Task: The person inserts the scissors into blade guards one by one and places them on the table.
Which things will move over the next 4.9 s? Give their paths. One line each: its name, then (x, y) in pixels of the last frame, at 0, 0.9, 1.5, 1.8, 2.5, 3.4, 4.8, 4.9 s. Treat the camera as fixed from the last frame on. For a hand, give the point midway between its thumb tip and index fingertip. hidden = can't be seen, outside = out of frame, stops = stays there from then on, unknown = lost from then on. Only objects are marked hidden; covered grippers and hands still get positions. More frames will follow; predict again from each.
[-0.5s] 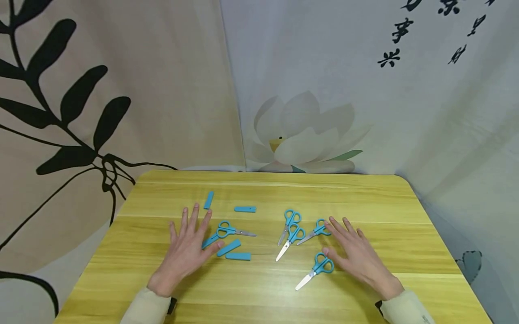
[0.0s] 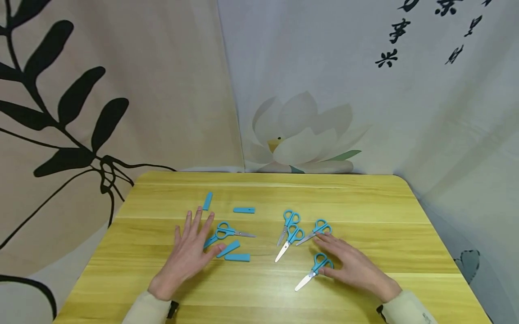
blue-handled scissors: (315, 272) (313, 272) (313, 262) (314, 255) (313, 253) (309, 247) (289, 239) (288, 239)
blue plastic blade guard: (238, 257) (238, 257) (238, 257) (238, 258) (235, 260) (237, 251) (248, 239) (249, 239)
left hand: (214, 229) (222, 233) (234, 256) (239, 260) (235, 259) (236, 251) (247, 239) (248, 240)
right hand: (311, 254) (309, 272) (310, 262) (312, 256) (310, 255) (305, 248) (285, 241) (285, 241)

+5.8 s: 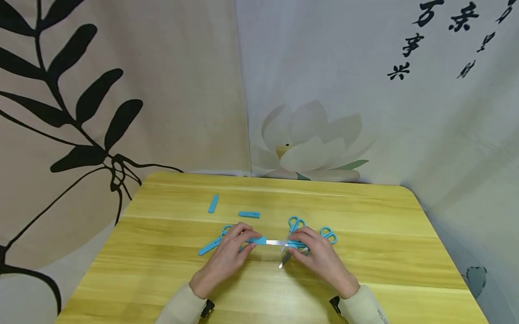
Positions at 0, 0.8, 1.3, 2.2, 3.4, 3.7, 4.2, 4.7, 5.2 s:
blue plastic blade guard: (255, 241) (260, 241) (262, 241) (262, 242) (262, 239) stops

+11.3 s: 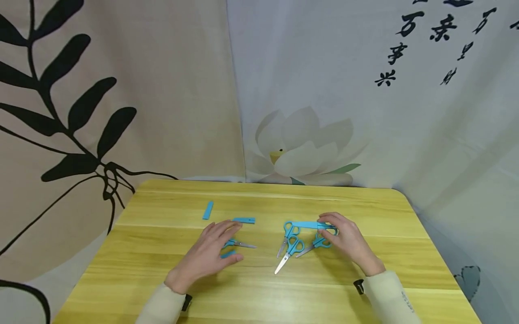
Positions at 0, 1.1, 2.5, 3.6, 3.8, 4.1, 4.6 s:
blue-handled scissors: (316, 226) (341, 223) stops
blue plastic blade guard: (303, 224) (329, 222) stops
blue plastic blade guard: (205, 254) (205, 254) (207, 253) (197, 250) (195, 249) (196, 247) (207, 247)
left hand: (238, 240) (200, 231) (205, 253) (195, 250) (193, 250) (195, 249) (205, 248)
right hand: (313, 227) (337, 225) (333, 229) (310, 243) (309, 243) (309, 244) (311, 248)

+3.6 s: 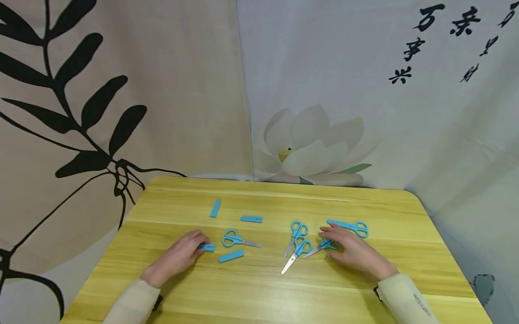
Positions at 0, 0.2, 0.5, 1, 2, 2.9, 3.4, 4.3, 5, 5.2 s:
blue-handled scissors: (320, 248) (320, 248) (320, 248) (323, 247) (316, 242) (296, 242) (295, 242) (296, 241) (292, 240) (291, 240)
blue plastic blade guard: (204, 248) (202, 247) (203, 245) (214, 245) (244, 247) (255, 242) (258, 242) stops
left hand: (203, 248) (201, 247) (202, 246) (213, 246) (241, 247) (253, 243) (256, 243) (259, 242) stops
right hand: (318, 244) (316, 244) (316, 245) (319, 249) (313, 244) (292, 244) (291, 244) (290, 243) (287, 241) (286, 242)

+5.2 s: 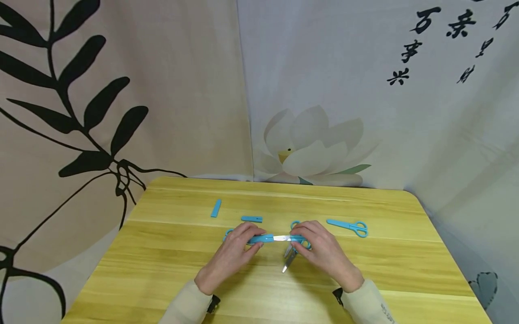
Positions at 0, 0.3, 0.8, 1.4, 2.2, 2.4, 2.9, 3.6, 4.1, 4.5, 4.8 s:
blue plastic blade guard: (261, 239) (262, 239) (264, 239) (264, 237) (265, 238) (267, 238) (268, 239) stops

